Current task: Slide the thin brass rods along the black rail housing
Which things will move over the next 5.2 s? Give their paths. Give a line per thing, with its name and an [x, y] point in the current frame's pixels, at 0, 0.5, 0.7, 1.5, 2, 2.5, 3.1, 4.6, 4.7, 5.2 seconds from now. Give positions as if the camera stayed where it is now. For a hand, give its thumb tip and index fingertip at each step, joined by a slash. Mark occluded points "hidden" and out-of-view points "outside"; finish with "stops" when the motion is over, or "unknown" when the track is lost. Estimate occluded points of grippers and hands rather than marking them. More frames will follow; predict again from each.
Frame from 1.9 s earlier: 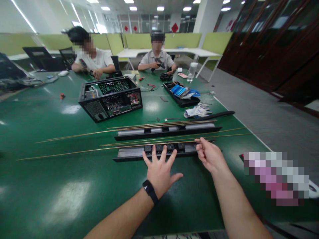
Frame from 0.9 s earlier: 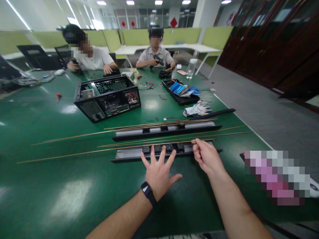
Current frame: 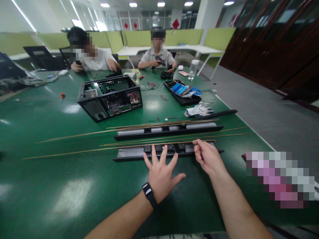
thin brass rod: [122, 147] [122, 147] [122, 147] [123, 147] [123, 146] [120, 147] [121, 146] [126, 147] [127, 146] [131, 146]
left hand: [185, 174]/[178, 154] [181, 168]/[173, 155] [175, 159]/[168, 144] [169, 151]/[170, 142] stops

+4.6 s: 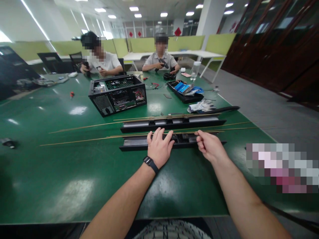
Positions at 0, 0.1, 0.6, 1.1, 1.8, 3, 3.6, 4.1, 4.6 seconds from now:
thin brass rod: [132, 137] [133, 136] [136, 136] [137, 136] [142, 136] [147, 136] stops

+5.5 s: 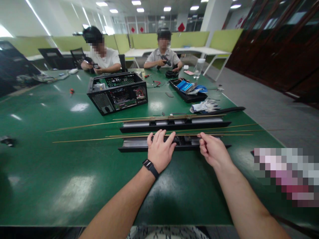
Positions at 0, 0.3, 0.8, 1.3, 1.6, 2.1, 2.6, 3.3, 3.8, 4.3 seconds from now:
thin brass rod: [152, 137] [152, 137] [153, 136] [154, 137] [154, 137] [155, 137] [155, 137] [156, 137] [157, 136] [159, 137]

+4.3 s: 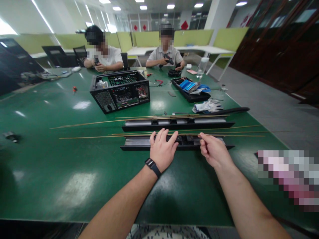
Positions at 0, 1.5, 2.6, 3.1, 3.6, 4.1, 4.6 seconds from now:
thin brass rod: [161, 136] [164, 136] [167, 136] [168, 136] stops

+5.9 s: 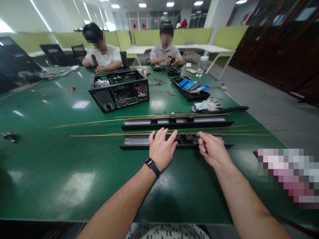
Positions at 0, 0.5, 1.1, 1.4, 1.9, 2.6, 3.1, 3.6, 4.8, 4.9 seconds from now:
thin brass rod: [172, 135] [174, 135] [174, 135] [175, 134] [177, 135] [177, 134] [178, 135] [180, 135] [182, 134] [182, 134]

